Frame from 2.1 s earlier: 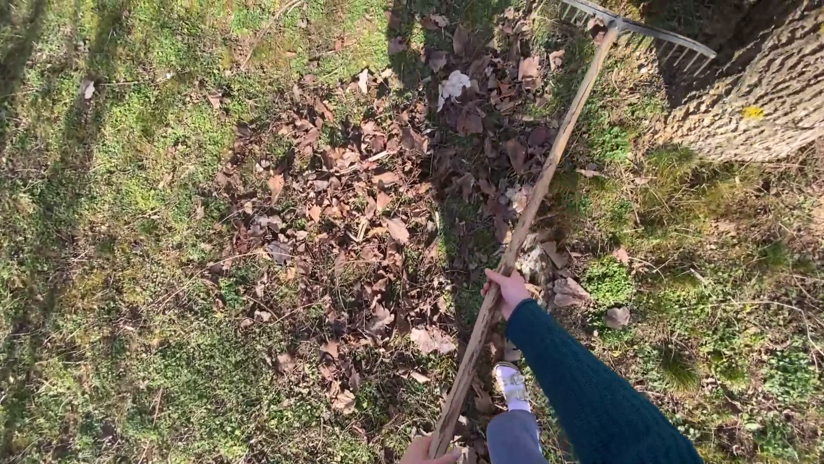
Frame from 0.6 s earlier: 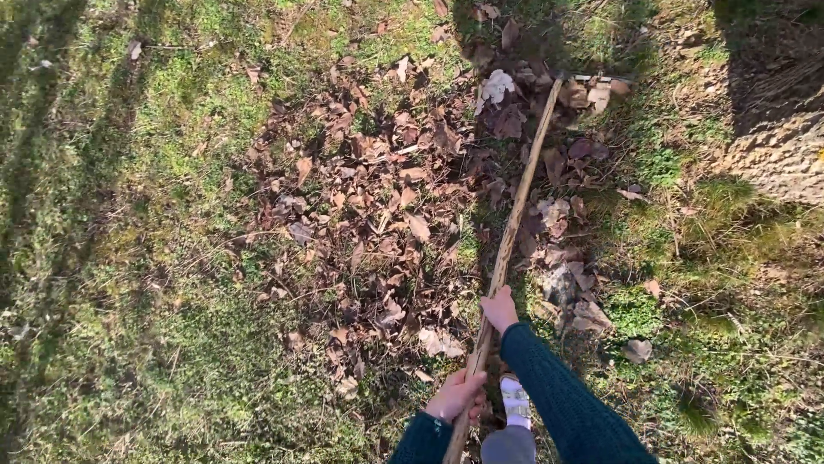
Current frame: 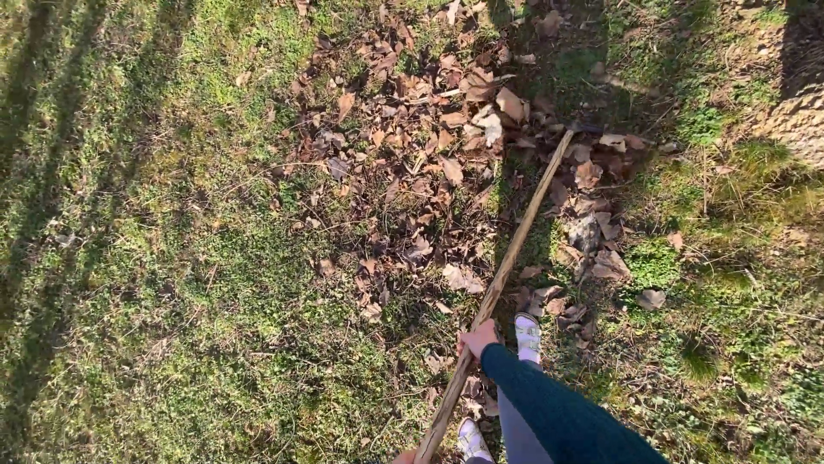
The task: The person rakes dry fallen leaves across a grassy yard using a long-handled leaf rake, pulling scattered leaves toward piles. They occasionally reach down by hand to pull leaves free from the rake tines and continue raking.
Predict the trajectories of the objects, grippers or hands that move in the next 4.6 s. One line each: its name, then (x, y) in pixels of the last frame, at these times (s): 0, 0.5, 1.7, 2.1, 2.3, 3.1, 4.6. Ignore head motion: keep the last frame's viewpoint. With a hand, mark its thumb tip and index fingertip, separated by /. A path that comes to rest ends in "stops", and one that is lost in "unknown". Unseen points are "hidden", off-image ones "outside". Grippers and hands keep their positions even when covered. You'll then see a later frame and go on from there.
wooden-handled rake: (489, 303) (497, 251) (529, 120) (524, 214) (516, 283) (504, 359) outside
pile of dry brown leaves: (560, 174) (553, 201) (553, 201) (553, 201) (536, 201) (561, 265) (584, 347)
right hand: (457, 338)/(480, 327) (460, 318)/(456, 310) (517, 161)/(535, 135) (509, 251)/(529, 222) (512, 337)/(500, 315) (482, 410)/(499, 380) outside

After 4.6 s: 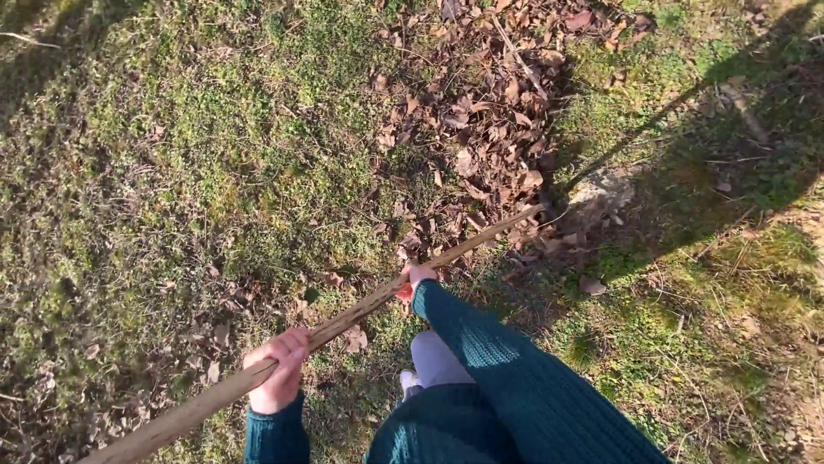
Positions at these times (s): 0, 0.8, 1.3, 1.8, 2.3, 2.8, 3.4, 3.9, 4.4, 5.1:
wooden-handled rake: (380, 296) (369, 303) (379, 300) (278, 401) outside (407, 374) (325, 421) (281, 441) (328, 438) outside
pile of dry brown leaves: (515, 193) (453, 201) (442, 199) (387, 259) (340, 300) (340, 300) (340, 300) (330, 319) (302, 402) (302, 402)
left hand: (300, 354)/(294, 362) (288, 380)/(282, 406) (336, 353)/(336, 345) outside outside (346, 451)/outside outside unknown
right hand: (405, 271)/(406, 275) (390, 260)/(399, 265) (391, 273)/(399, 274) (298, 370)/(308, 368) (283, 428)/(296, 429) (426, 328)/(446, 327) (343, 378)/(346, 385) (284, 392)/(285, 395) (299, 437)/(314, 423) outside

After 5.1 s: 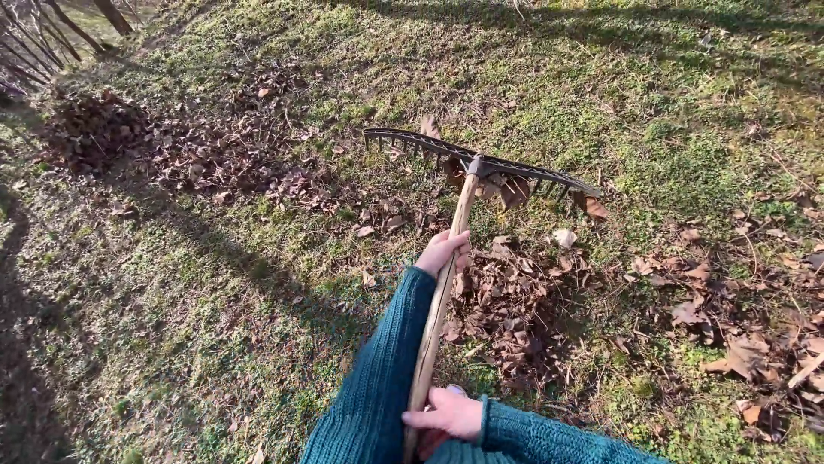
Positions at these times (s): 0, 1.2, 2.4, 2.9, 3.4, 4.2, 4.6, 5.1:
wooden-handled rake: (429, 348) (442, 355) (449, 367) (462, 369) (477, 361) (511, 345) (506, 339) (458, 343)
left hand: (470, 233)/(470, 238) (478, 290)/(479, 290) (495, 305)/(500, 302) (506, 318)/(507, 316) (512, 324)/(523, 318) (526, 344)/(543, 337) (522, 337)/(530, 332) (498, 288)/(503, 289)
right hand: (408, 415)/(404, 409) (547, 255)/(536, 224) (545, 261)/(546, 258) (521, 241)/(522, 209) (495, 231)/(497, 206) (500, 217)/(504, 195) (514, 253)/(513, 227) (454, 408)/(438, 401)

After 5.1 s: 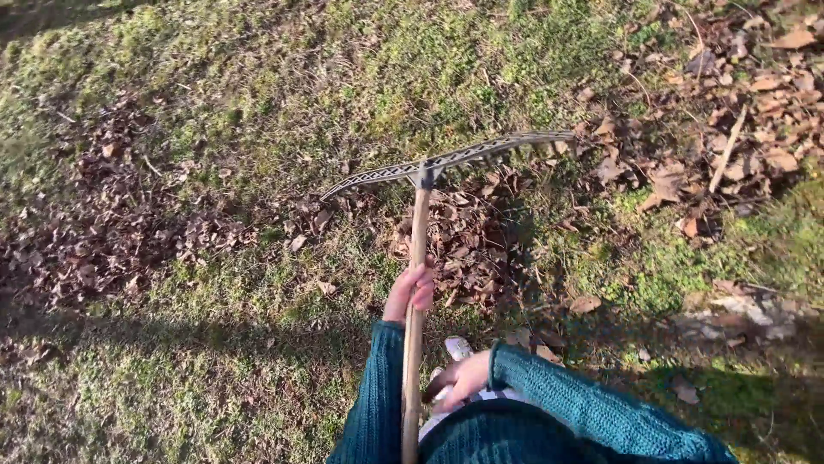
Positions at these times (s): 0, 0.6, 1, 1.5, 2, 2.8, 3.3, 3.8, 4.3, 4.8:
wooden-handled rake: (413, 342) (497, 343) (528, 339) (561, 321) (514, 331) (412, 257) (445, 298) (370, 305) (234, 289) (320, 288)
pile of dry brown leaves: (463, 242) (463, 242) (463, 242) (463, 242) (463, 242) (464, 230) (447, 239) (447, 239) (341, 224) (324, 214)
left hand: (425, 266)/(430, 263) (541, 318)/(518, 300) (538, 374)/(528, 376) (483, 258)/(481, 276) (488, 283)/(483, 296) (364, 245)/(367, 275) (411, 281)/(406, 296) (321, 285)/(310, 302) (173, 280)/(166, 303) (246, 279)/(247, 292)
right hand: (437, 408)/(424, 401) (489, 340)/(480, 343) (614, 346)/(607, 348) (671, 369)/(663, 371) (542, 350)/(545, 358) (409, 247)/(402, 253) (485, 285)/(485, 290) (402, 295)/(401, 298) (278, 270)/(278, 277) (383, 267)/(387, 272)

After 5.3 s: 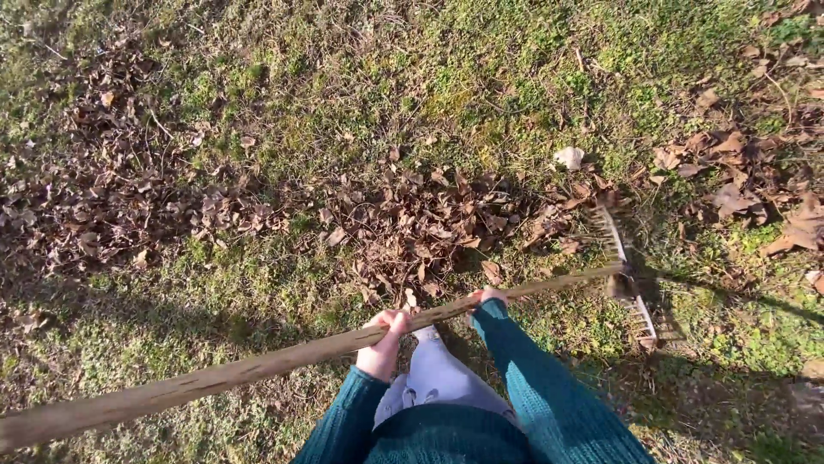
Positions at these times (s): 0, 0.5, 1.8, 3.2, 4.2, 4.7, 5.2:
wooden-handled rake: (444, 311) (338, 310) (283, 348) (342, 292) (152, 294) (28, 342) (206, 311)
pile of dry brown leaves: (406, 229) (404, 227) (318, 263) (318, 263) (136, 223) outside (108, 252)
left hand: (405, 320)/(399, 338) (274, 324)/(261, 350) (201, 365)/(180, 379) (274, 274)/(266, 283) (49, 311)/(44, 324) outside (100, 321)/(98, 337)
right hand: (482, 288)/(478, 295) (369, 291)/(372, 290) (342, 326)/(342, 329) (415, 278)/(416, 285) (213, 272)/(214, 274) (102, 305)/(103, 308) (302, 279)/(308, 281)

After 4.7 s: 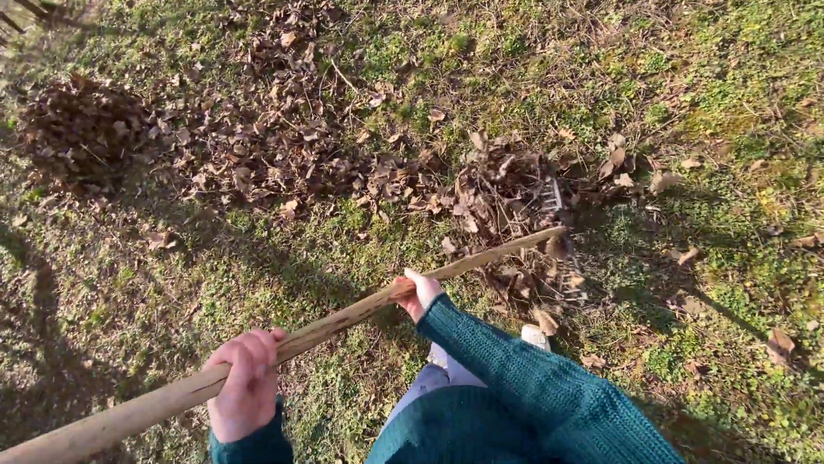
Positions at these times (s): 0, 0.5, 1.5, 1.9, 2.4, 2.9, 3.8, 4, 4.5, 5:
wooden-handled rake: (373, 304) (488, 307) (358, 202) (317, 193) (449, 195) (424, 209) (168, 210) (171, 224) (305, 227) (300, 213)
pile of dry brown leaves: (512, 219) (487, 210) (466, 135) (418, 116) (420, 137) (420, 137) (281, 136) (276, 146) (318, 150) (318, 150)
left hand: (249, 345)/(255, 381) (448, 300)/(441, 320) (289, 180)/(275, 185) (221, 178)/(203, 193) (401, 165)/(403, 179) (386, 190)/(385, 201) (45, 225)/(27, 245) (51, 235)/(35, 251) (230, 197)/(216, 209) (238, 182)/(226, 192)
right hand: (405, 270)/(408, 275) (563, 294)/(566, 298) (391, 224)/(377, 226) (342, 201)/(342, 207) (499, 191)/(500, 200) (471, 193)/(480, 205) (229, 201)/(230, 205) (238, 206)/(240, 211) (375, 227)/(388, 236) (361, 223)/(369, 229)

